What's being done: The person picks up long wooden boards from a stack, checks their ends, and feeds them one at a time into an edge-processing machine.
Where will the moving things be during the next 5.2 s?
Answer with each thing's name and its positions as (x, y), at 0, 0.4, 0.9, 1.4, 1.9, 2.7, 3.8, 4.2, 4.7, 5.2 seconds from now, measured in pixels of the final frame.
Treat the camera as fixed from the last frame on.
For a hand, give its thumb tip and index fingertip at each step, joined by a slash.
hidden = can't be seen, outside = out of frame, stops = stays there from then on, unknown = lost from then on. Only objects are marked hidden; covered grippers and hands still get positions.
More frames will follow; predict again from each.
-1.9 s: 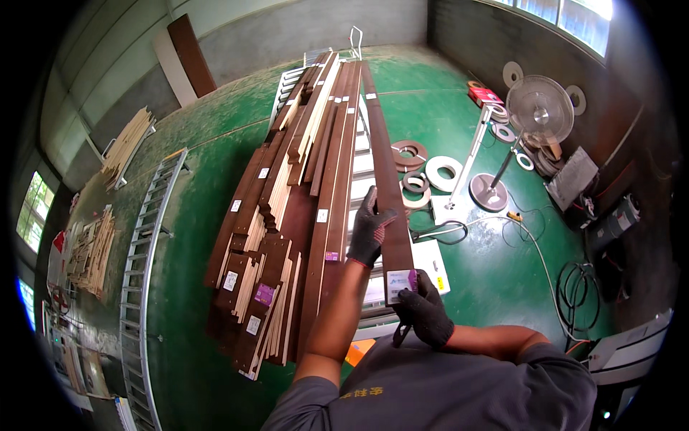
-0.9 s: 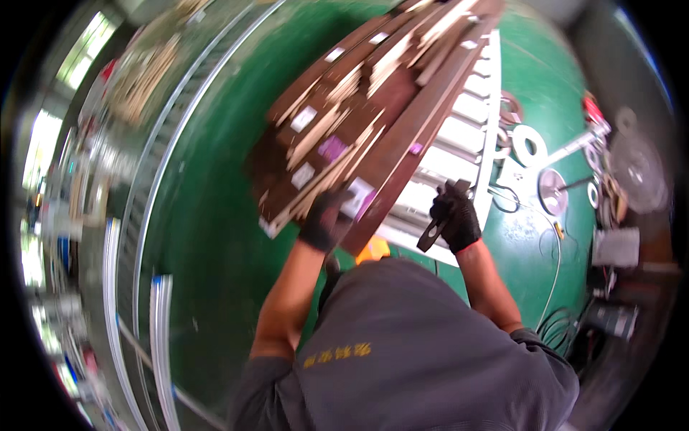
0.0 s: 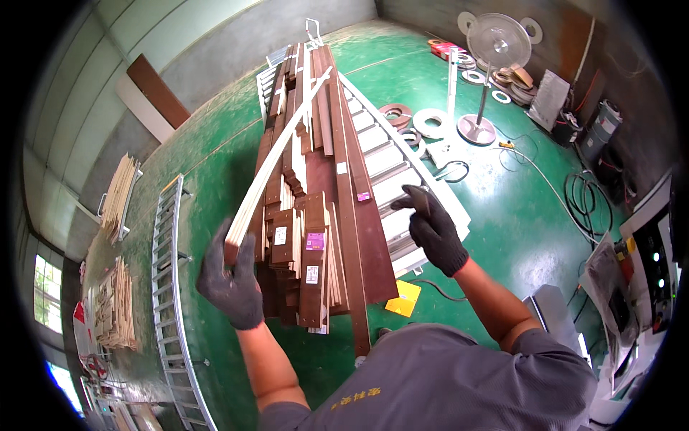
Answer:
long brown board with white and purple labels: (274, 153) (401, 98) (442, 96) (444, 111) (390, 152) (501, 299) (523, 318) (532, 334) stops
flat metal scraper blade: (420, 201) (416, 145) (448, 129) (452, 139) (449, 227) (512, 411) (541, 387) (546, 408) (528, 363) (536, 385)
left hand: (244, 241)/(226, 231) (408, 154)/(398, 125) (456, 154)/(452, 130) (464, 176)/(457, 155) (396, 142)/(384, 134) (401, 113)/(410, 116) (464, 213)/(469, 222) (489, 257)/(489, 272) (527, 312)/(523, 328) (463, 261)/(464, 258)
right hand: (418, 225)/(407, 192) (411, 157)/(411, 98) (437, 149)/(449, 97) (434, 166)/(455, 112) (432, 245)/(436, 210) (536, 417)/(530, 419) (542, 377)/(541, 397) (550, 404)/(556, 414) (535, 357)/(538, 377) (550, 382)/(546, 397)

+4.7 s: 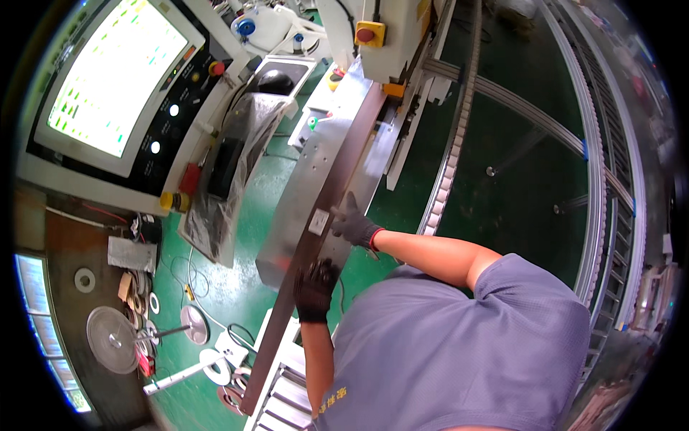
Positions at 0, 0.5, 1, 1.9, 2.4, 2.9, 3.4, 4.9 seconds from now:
long brown board with white and purple labels: (315, 232) (317, 230) (321, 216) (334, 190) (349, 167) hidden hidden hidden
flat metal scraper blade: (342, 218) (358, 179) (358, 200) (372, 164) (343, 207) hidden hidden outside
left hand: (299, 269)/(316, 259) (302, 345)/(299, 343) (305, 311)/(306, 308) (308, 302)/(309, 292) (299, 270)/(303, 264) (335, 345)/(335, 341) (431, 354)/(436, 355) outside
right hand: (333, 217)/(349, 187) (346, 168)/(362, 149) (343, 194)/(364, 169) (356, 141)/(371, 126) (333, 209)/(359, 181) (359, 143)/(362, 149) (358, 166)/(349, 152) outside

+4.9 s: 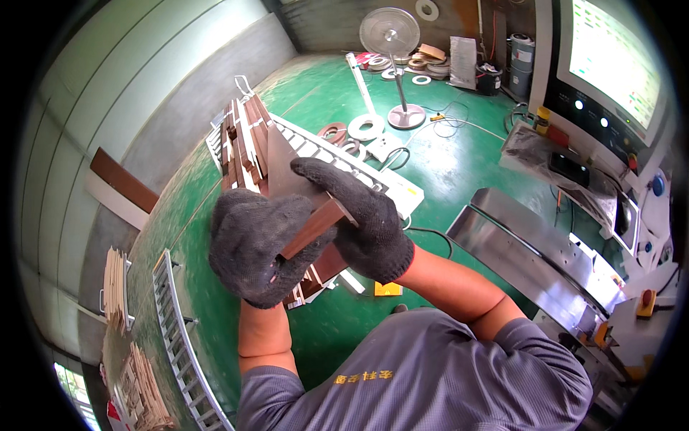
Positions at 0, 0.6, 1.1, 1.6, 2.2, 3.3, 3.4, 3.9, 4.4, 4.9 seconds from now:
long brown board with round sticker: (286, 172) (317, 177) (366, 203) (454, 245) (486, 232) (519, 256) (532, 262) (547, 271) (548, 270) (530, 253)
flat metal scraper blade: (344, 210) (376, 200) hidden hidden hidden hidden hidden hidden hidden (563, 299)
left hand: (331, 231)/(303, 209) (378, 232)/(365, 219) (296, 191)/(306, 190) (358, 167)/(370, 170) (395, 174)/(402, 179) (424, 219)/(422, 214) (428, 221)/(430, 219) (478, 217)/(483, 236) (482, 232)/(485, 246) (453, 206)/(461, 221)
right hand: (335, 217)/(306, 169) (362, 223)/(357, 175) (489, 284)/(491, 267) (546, 314)/(546, 308) (528, 269)/(547, 288) (551, 287)/(558, 303) (556, 290)/(567, 307) (566, 315)/(564, 317) (538, 267)/(546, 275) (570, 292)/(573, 305)

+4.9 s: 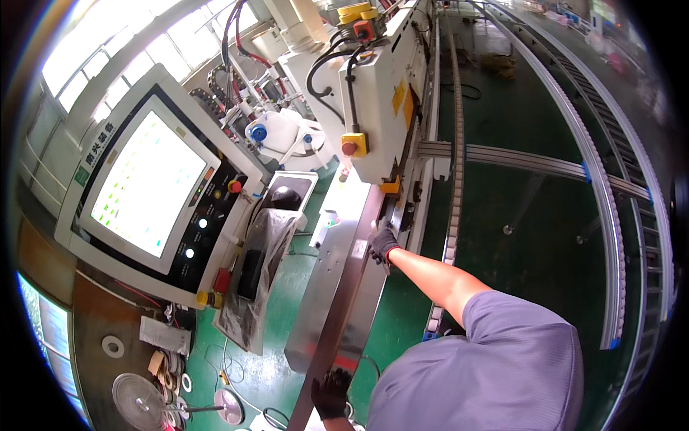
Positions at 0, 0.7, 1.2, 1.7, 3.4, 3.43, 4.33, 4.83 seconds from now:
long brown board with round sticker: (343, 302) (349, 294) (353, 278) (364, 253) hidden hidden hidden hidden
flat metal scraper blade: (378, 239) (373, 265) (382, 254) (365, 287) (380, 254) stops
left hand: (315, 380)/(328, 371) (355, 381)/(352, 372) (323, 368)/(333, 363) (355, 342)/(349, 336) (336, 355)/(332, 352) stops
right hand: (370, 235)/(380, 224) (365, 263)/(379, 248) (376, 245)/(391, 226) (357, 287)/(378, 260) (370, 257)/(374, 262) stops

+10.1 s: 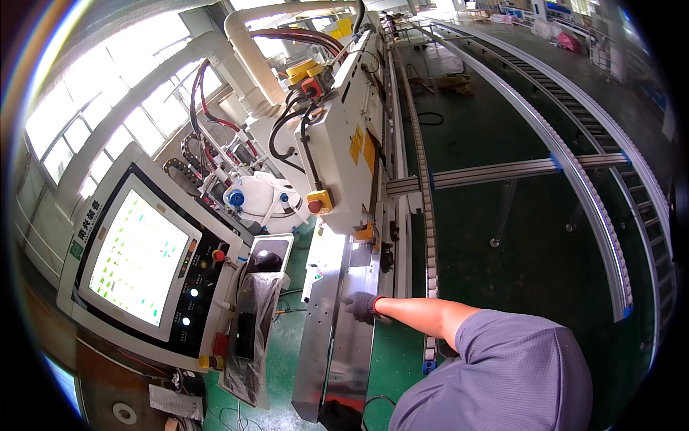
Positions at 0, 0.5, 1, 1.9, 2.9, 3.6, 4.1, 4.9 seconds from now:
flat metal scraper blade: (354, 303) (364, 303) (467, 270) (437, 263) (468, 248) (396, 252) (396, 268) (374, 313)
right hand: (347, 310)/(350, 311) (357, 302)/(355, 302) (466, 254)/(461, 261) (441, 267)/(437, 268) (443, 262)/(444, 264) (404, 270)/(405, 272) (403, 277)/(408, 275) (388, 315)/(373, 307)

